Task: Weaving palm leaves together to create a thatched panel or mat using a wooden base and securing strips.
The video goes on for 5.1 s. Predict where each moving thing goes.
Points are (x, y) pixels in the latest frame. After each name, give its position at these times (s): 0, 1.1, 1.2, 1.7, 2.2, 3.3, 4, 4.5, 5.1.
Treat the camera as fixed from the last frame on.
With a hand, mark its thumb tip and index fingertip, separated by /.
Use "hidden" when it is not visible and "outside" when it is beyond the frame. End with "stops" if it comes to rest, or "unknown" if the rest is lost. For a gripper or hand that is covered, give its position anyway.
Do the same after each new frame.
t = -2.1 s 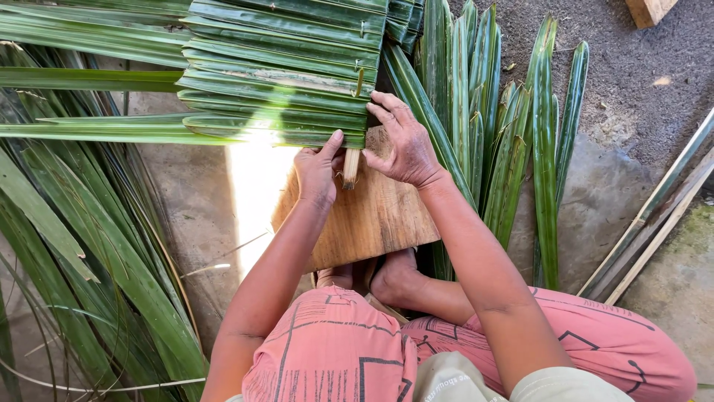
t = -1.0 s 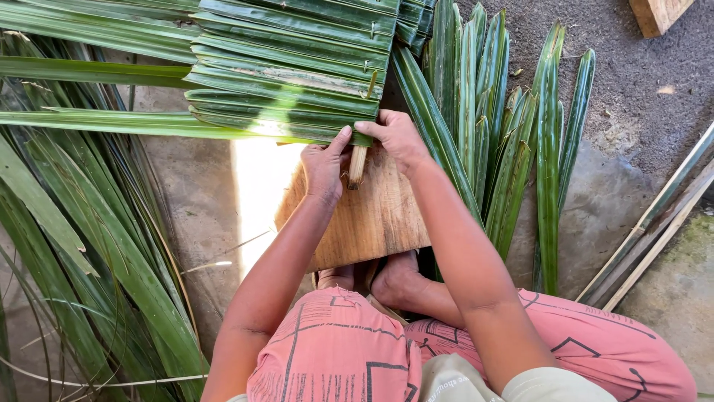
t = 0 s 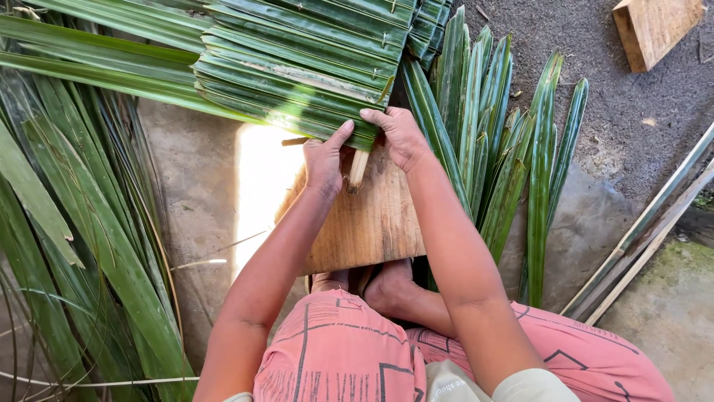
woven palm leaf panel: (307, 58) (300, 58) (298, 60) (291, 59) (291, 59) (295, 57) (298, 55) stops
short stitching strip: (386, 89) (386, 89) (383, 76) (364, 103) stops
left hand: (355, 118)/(345, 123) (347, 119)/(342, 120) (346, 118)/(342, 122) (352, 106)/(341, 121) (351, 106)/(344, 122) (356, 102)/(339, 107) (354, 101)/(335, 105) (354, 101)/(331, 111) (356, 111)/(332, 101)
right hand: (362, 111)/(364, 110) (377, 64)/(383, 73) (390, 50)/(383, 46) (362, 104)/(369, 103) (362, 104)/(366, 102) (369, 116)/(366, 111) (363, 125)/(363, 127) (367, 117)/(366, 125) (366, 124)/(370, 130)

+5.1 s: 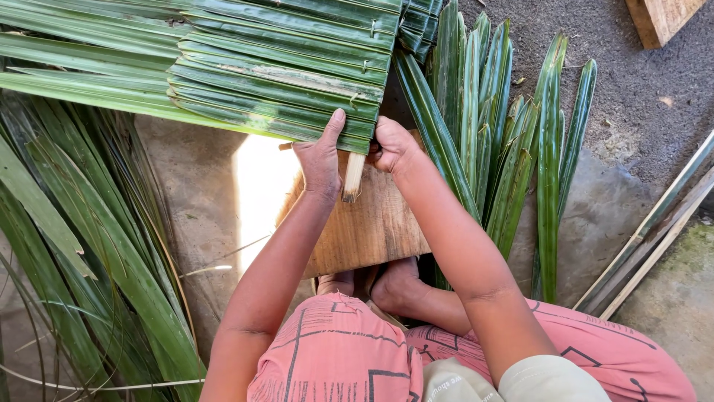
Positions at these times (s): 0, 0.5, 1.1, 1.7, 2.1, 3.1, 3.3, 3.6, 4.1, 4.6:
woven palm leaf panel: (286, 61) (288, 64) (289, 62) (289, 72) (305, 63) hidden hidden hidden hidden (395, 11)
short stitching strip: (355, 100) (359, 104) (348, 146) (350, 160) (362, 164) hidden hidden hidden hidden hidden
left hand: (347, 112)/(321, 103) (352, 108)/(332, 115) (339, 118)/(338, 133) (353, 118)/(342, 118) (355, 118)/(355, 134) unknown
right hand: (360, 124)/(364, 129) (361, 126)/(355, 125) (336, 162)/(339, 158) (367, 167)/(356, 177) (358, 188)/(353, 189) (672, 240)/(655, 239) outside outside (563, 51)/(561, 57) (437, 101)/(439, 98)

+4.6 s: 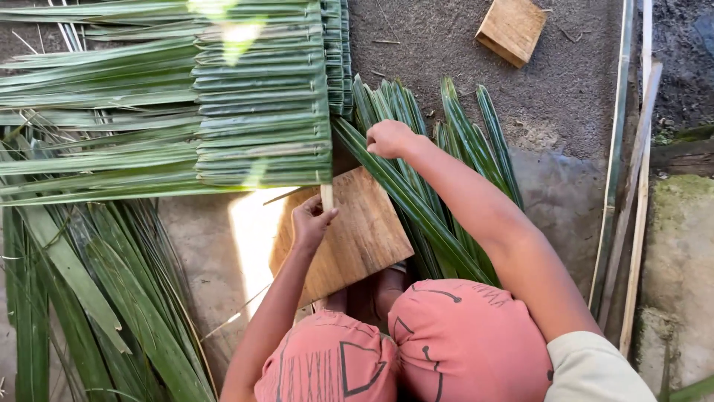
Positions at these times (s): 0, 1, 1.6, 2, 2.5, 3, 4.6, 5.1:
woven palm leaf panel: (262, 95) (264, 116) stops
long thin stitching strip: hidden hidden hidden hidden outside (57, 325) hidden outside
left hand: (338, 212)/(323, 196) (305, 189)/(301, 183) (79, 275)/(72, 273) (56, 258)/(25, 232) (63, 265)/(60, 272) (73, 371)/(75, 371) outside outside
right hand: (369, 149)/(372, 148) (381, 154)/(382, 152) (368, 150)/(367, 152) (375, 150)/(376, 153) (375, 145)/(377, 149) (375, 146)/(374, 148) (310, 190)/(303, 191) (312, 193)/(306, 193)

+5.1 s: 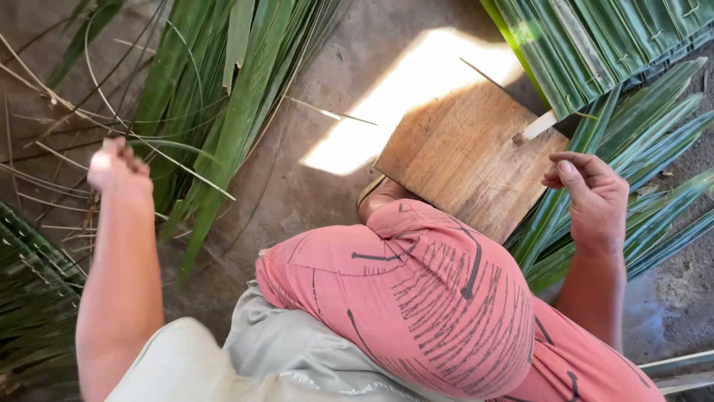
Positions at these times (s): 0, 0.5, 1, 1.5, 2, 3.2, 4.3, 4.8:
long thin stitching strip: (173, 145) (190, 57) (223, 42) (235, 45) (232, 56) (605, 106) hidden (698, 129)
left hand: (115, 142)/(111, 140) (131, 23)/(135, 25) (197, 76)/(196, 83) (216, 77)/(219, 80) (280, 112)/(262, 129) (638, 8)/(638, 9) (568, 129)/(540, 137) (576, 115)/(570, 119)
right hand: (565, 165)/(558, 156) (566, 162)/(559, 155) (560, 162)/(554, 156) (557, 162)/(550, 155) (555, 163)/(549, 157) (600, 195)/(581, 187) unknown

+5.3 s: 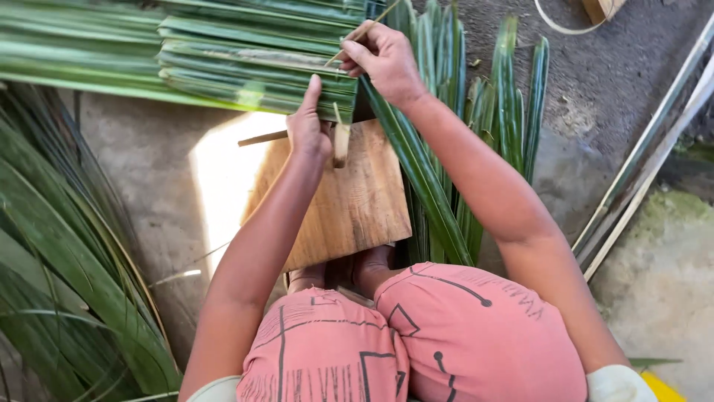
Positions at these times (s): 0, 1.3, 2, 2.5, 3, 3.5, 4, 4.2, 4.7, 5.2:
woven palm leaf panel: (266, 47) (265, 54) (264, 56) (274, 35) (283, 16) (287, 19) (286, 17) (284, 17) stops
long thin stitching strip: (368, 27) (477, 69) (471, 94) (520, 67) (453, 146) (447, 157) (449, 159) (450, 156) (445, 160) (447, 161)
left hand: (314, 83)/(317, 84) (326, 79)/(320, 79) (326, 79)/(321, 78) (336, 77)/(326, 73) (345, 70)/(331, 78) (344, 78)/(330, 83) (346, 79)/(330, 81) (343, 77)/(328, 81) (342, 77)/(328, 79) (338, 82)/(322, 76)
right hand: (347, 47)/(347, 47) (343, 65)/(345, 62) (339, 65)/(344, 64) (357, 80)/(355, 56) (341, 107)/(361, 112) (353, 89)/(356, 96) (351, 90)/(360, 96) (351, 89)/(360, 97) (343, 87)/(347, 96) (348, 83)/(357, 94)

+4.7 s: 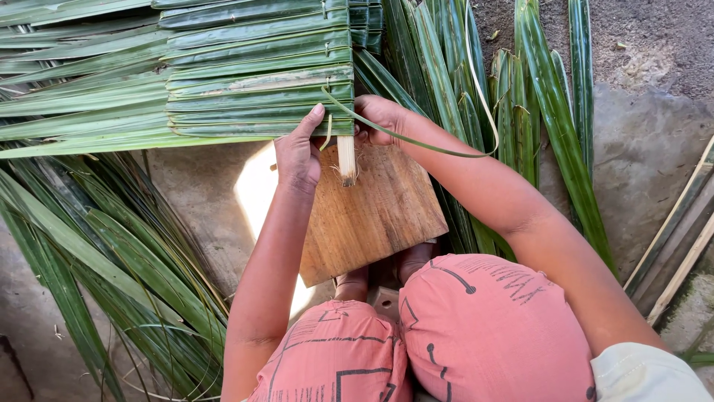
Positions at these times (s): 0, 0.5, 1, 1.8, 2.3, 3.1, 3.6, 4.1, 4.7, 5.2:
woven palm leaf panel: (259, 60) (259, 61) (261, 73) (273, 70) (274, 70) (268, 62) (268, 63) (267, 74) (266, 72) (258, 73)
long thin stitching strip: (460, 154) (458, 157) (444, 160) (310, 200) (379, 278) (345, 70) (327, 62) (317, 84) (293, 217) (244, 81)
left hand: (320, 103)/(312, 107) (321, 107)/(309, 103) (326, 112)/(314, 112) (334, 103)/(328, 116) (330, 113)/(326, 129) (305, 110)/(303, 109) (306, 106)/(302, 112) (312, 103)/(314, 118) (327, 109)/(313, 130) (327, 102)/(321, 126)
right hand: (339, 104)/(344, 112) (338, 102)/(349, 110) (346, 119)/(344, 113) (313, 260)/(315, 254) outside (277, 106)/(274, 105) (277, 105)/(276, 103) (334, 132)/(320, 131) (322, 278)/(321, 261) (326, 179)/(322, 171)

